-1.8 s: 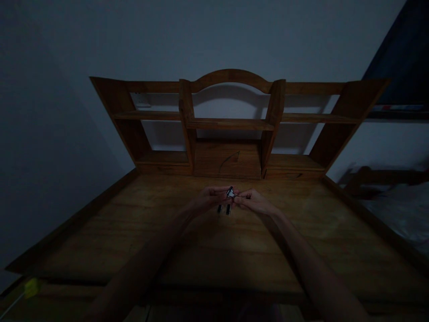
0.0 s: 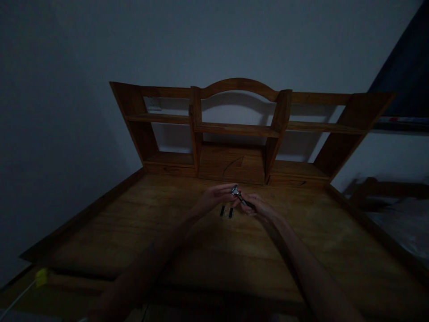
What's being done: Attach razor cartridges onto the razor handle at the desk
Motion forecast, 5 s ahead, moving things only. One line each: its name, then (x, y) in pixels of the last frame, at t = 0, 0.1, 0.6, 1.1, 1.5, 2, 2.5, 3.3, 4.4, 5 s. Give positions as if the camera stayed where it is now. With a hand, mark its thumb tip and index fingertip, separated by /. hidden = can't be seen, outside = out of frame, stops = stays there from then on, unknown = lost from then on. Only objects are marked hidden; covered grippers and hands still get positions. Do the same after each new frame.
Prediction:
silver and black razor: (243, 199) (241, 199) (241, 200) (240, 198) (240, 200) (241, 198) (242, 199) (227, 201) stops
left hand: (234, 198)/(237, 184) (234, 199)/(236, 186) (233, 192)/(233, 188) (228, 193)/(234, 190) (228, 195)/(234, 189) (229, 192)/(230, 180) (226, 189)/(231, 181) unknown
right hand: (243, 192)/(236, 206) (244, 191)/(236, 207) (239, 198)/(239, 207) (240, 198)/(245, 207) (239, 200)/(237, 206) (241, 196)/(237, 202) (241, 194)/(235, 202) (224, 205)/(219, 212) (227, 201)/(223, 210) (224, 204)/(220, 211)

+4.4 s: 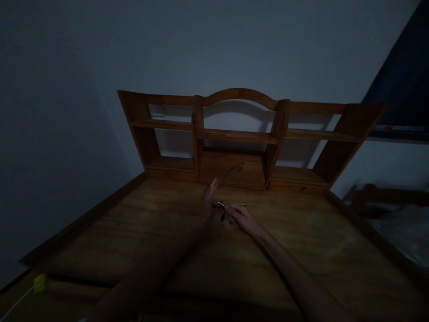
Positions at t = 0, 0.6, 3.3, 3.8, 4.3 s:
silver and black razor: (229, 206) (229, 206) (296, 227) (329, 234) (339, 222)
pale toothbrush with dark bristles: hidden hidden (255, 222) (302, 231) (321, 245)
left hand: (210, 186)/(217, 179) (209, 185)/(215, 179) (261, 220)/(257, 221) (310, 229)/(301, 220) (325, 234)/(320, 235)
right hand: (228, 207)/(224, 215) (225, 209)/(221, 217) (312, 234)/(294, 222) (341, 232)/(325, 228) (343, 227)/(347, 232)

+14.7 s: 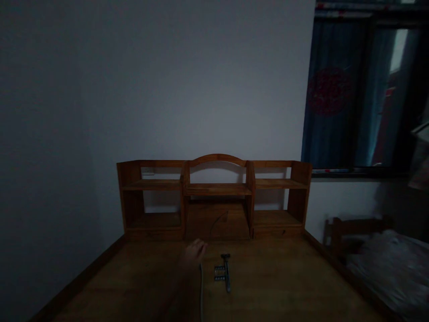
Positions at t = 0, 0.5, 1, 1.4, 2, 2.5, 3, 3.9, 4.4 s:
silver and black razor: (227, 272) (227, 271) (227, 267) (229, 267) (231, 265) (232, 265) (232, 265) (234, 257) (234, 258)
left hand: (205, 244)/(208, 247) (212, 253)/(212, 249) unknown

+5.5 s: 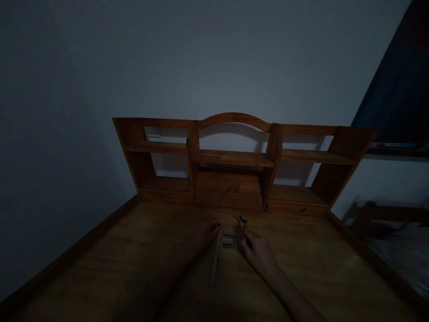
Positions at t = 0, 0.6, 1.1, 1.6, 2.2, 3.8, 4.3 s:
silver and black razor: (245, 230) (242, 229) (235, 233) (232, 231) (234, 230) (243, 235) (240, 231)
left hand: (222, 226)/(222, 225) (222, 224)/(227, 211) (224, 226)/(229, 213) (223, 224)/(225, 220) (222, 227)/(226, 224) (228, 233)/(230, 230) (226, 231)/(228, 227)
right hand: (246, 238)/(240, 237) (241, 240)/(237, 237) (238, 247)/(230, 240) (243, 246)/(233, 227) (244, 242)/(236, 231) (285, 260)/(267, 247) unknown

